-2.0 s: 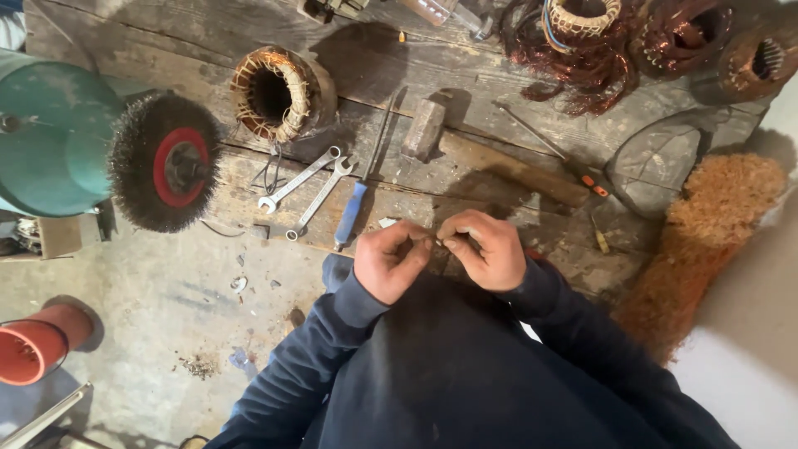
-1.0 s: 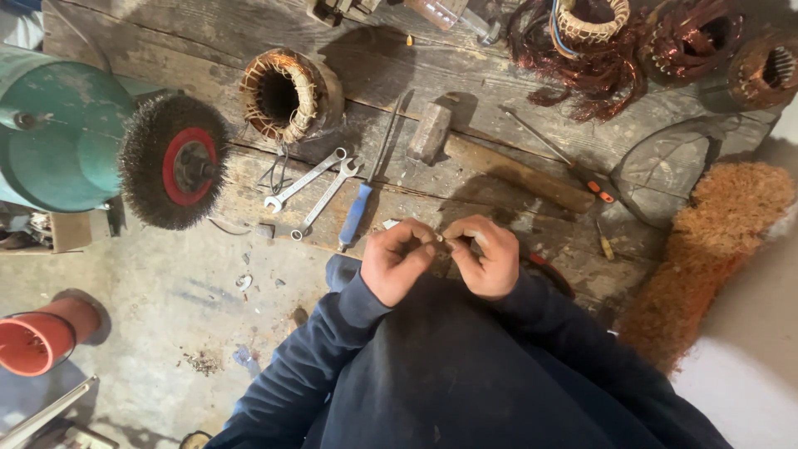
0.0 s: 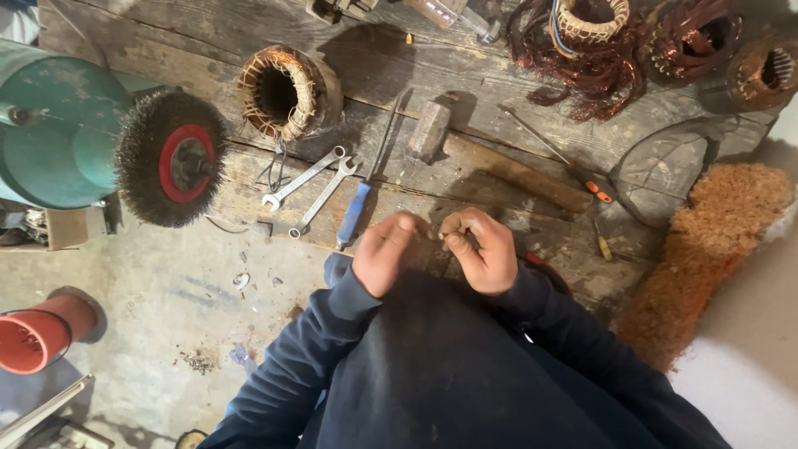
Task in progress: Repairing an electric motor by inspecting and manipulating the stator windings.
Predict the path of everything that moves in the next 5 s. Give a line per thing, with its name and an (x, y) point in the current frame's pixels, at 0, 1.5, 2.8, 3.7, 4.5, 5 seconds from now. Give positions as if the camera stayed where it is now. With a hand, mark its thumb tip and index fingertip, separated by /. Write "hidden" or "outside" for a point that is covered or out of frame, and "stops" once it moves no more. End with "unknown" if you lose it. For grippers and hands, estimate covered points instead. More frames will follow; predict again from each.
curved whitish broken fragment: (239, 282) (239, 282) (239, 282) (239, 282) (254, 279) (169, 335)
left hand: (408, 222)/(421, 228) (291, 281)/(305, 281) (272, 318)/(275, 313) (271, 376)/(276, 370) (285, 337)/(283, 335) (180, 346)/(188, 334)
right hand: (448, 233)/(448, 233) (327, 332)/(319, 321) (315, 362)/(305, 346) (182, 379)/(185, 367) (259, 282)/(256, 280) (110, 357)/(111, 349)

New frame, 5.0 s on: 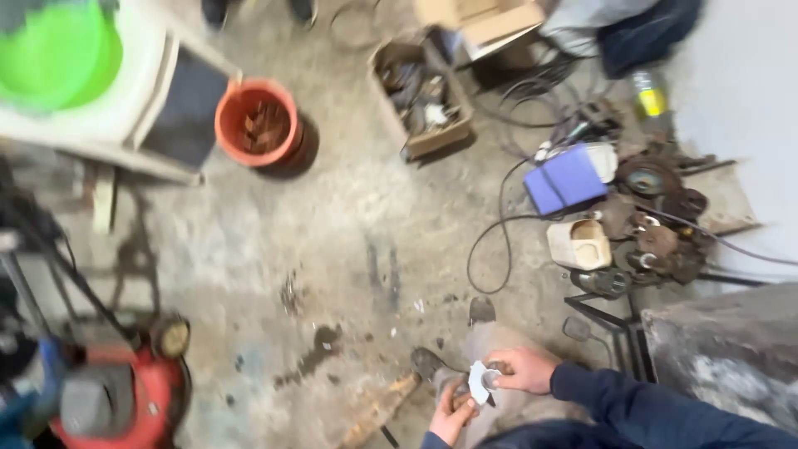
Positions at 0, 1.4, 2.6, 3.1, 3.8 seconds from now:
curved whitish broken fragment: (480, 382) outside hidden hidden hidden
white woven sack: (586, 20) outside outside stops
left hand: (469, 397)/(459, 376) outside outside (655, 296)/(654, 306) outside
right hand: (494, 384)/(483, 364) outside (611, 241)/(603, 250) (423, 342)/(410, 339) outside

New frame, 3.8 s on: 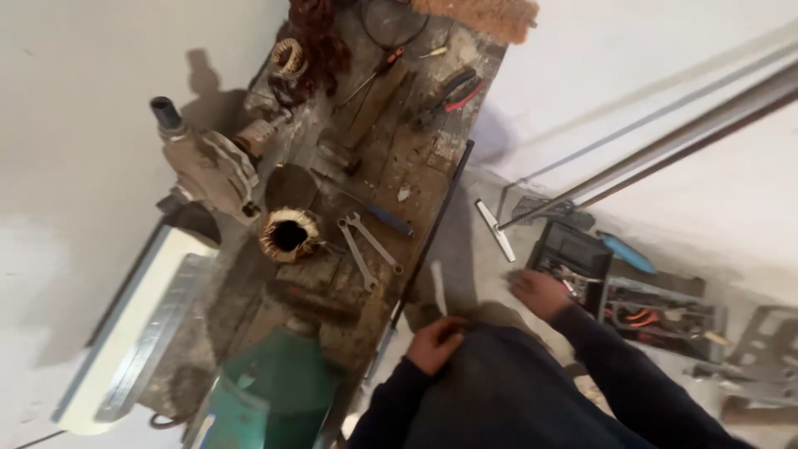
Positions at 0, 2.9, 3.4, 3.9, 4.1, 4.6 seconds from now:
right hand: (512, 291)/(514, 284) outside outside (472, 406)/(471, 387) (541, 337)/(534, 326) (463, 243)/(453, 235)

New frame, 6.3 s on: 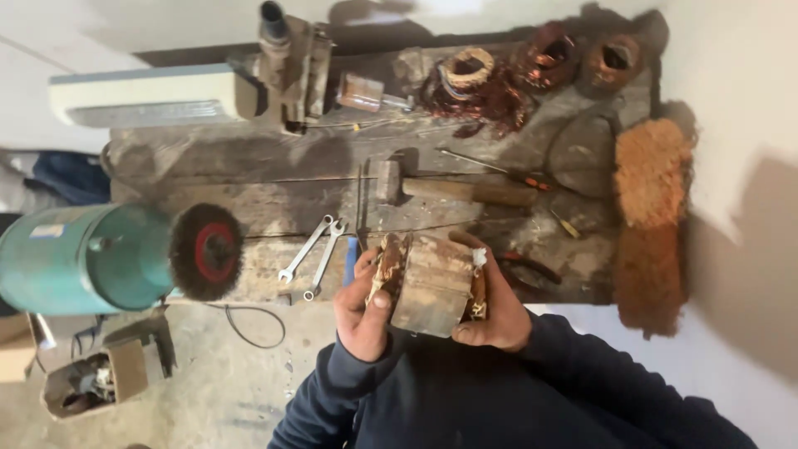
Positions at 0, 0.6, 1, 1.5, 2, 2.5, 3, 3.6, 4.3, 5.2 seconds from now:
motor stator with string-laced copper windings: (430, 286) (406, 291) (428, 296) (430, 292) (427, 300) (433, 310) (428, 312) (454, 314) (440, 325) (431, 327)
left hand: (383, 297)/(401, 275) (356, 264)/(396, 245) (384, 294)/(401, 269) (421, 325)/(410, 278) (419, 330)/(405, 284) (412, 350)/(402, 288) (408, 357)/(398, 306) (411, 363)/(412, 294) (406, 381)/(401, 313) (398, 389)/(392, 348)
right hand: (459, 337)/(455, 234) (437, 353)/(438, 256) (459, 339)/(438, 255) (476, 306)/(449, 250) (485, 317)/(451, 258) (480, 342)/(457, 272) (495, 334)/(466, 268) (530, 300)/(503, 290) (494, 352)/(488, 281) (516, 372)/(477, 280)

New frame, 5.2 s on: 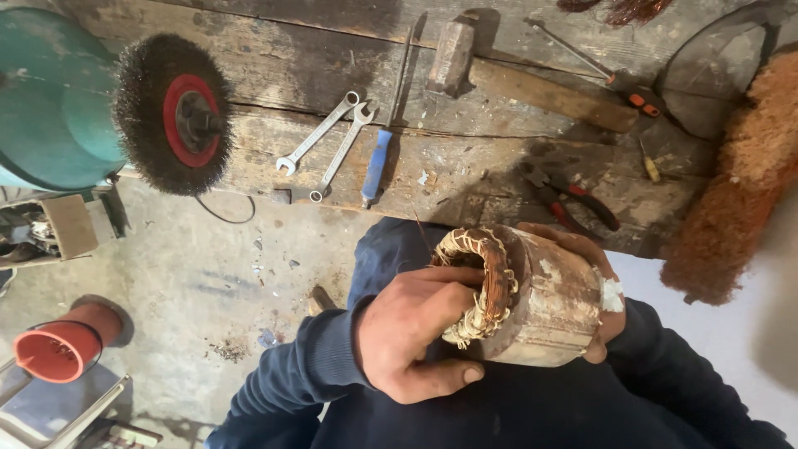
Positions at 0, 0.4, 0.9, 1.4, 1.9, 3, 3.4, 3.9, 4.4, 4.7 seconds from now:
motor stator with string-laced copper windings: (524, 297) (524, 284) (473, 207) (484, 188) (469, 205) (465, 225) (483, 209) (496, 198) (525, 177) (522, 168)
left hand: (474, 370)/(470, 318) (487, 328)/(465, 308) (479, 248)/(460, 237) (485, 230)/(482, 225) (437, 210)/(421, 184) (434, 222)/(438, 204) (432, 207)/(430, 198) (460, 189)/(446, 185) (473, 206)/(472, 189) (486, 201)/(477, 173)
right hand: (598, 352)/(558, 227) (591, 342)/(561, 218) (517, 243)/(512, 165) (491, 182)/(480, 140) (435, 184)/(433, 172) (459, 187)/(453, 172) (464, 169)/(466, 159) (482, 149)/(486, 143) (539, 121)/(532, 109) (537, 116)/(527, 108)

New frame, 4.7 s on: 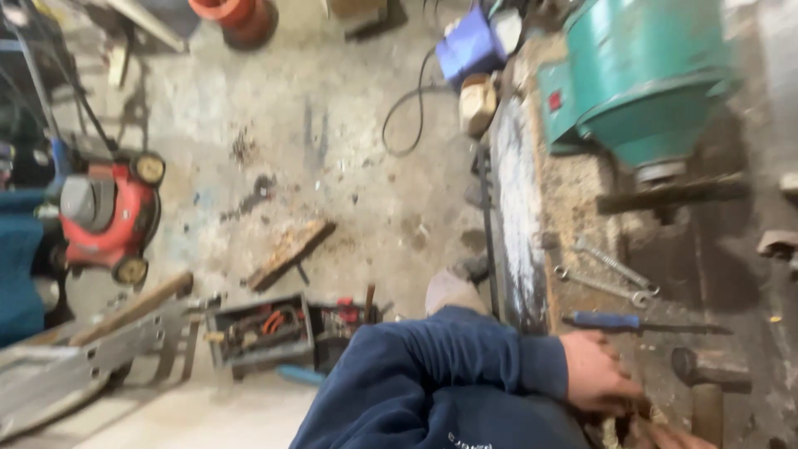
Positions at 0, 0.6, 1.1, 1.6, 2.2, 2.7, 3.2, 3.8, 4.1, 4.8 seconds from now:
motor stator with string-laced copper windings: (623, 429) (628, 405) (637, 413) (640, 414) (661, 419) (657, 418) (648, 411) (648, 410) (634, 400) (644, 401)
left hand: (624, 417)/(643, 402) (628, 364)/(638, 359) (641, 383)/(649, 378) (639, 377)/(640, 372) (653, 374)/(654, 375) (666, 389)/(679, 391) (631, 394)/(649, 392) (595, 392)/(598, 379) (591, 384)/(580, 368) (646, 351)/(641, 340)
right hand: (646, 421)/(649, 410) (649, 417)/(657, 412) (655, 412)/(672, 400) (660, 402)/(662, 394) (713, 441)/(720, 443) outside (636, 421)/(641, 400) (614, 431)/(636, 420) (598, 428)/(616, 407) (602, 424)/(622, 405)

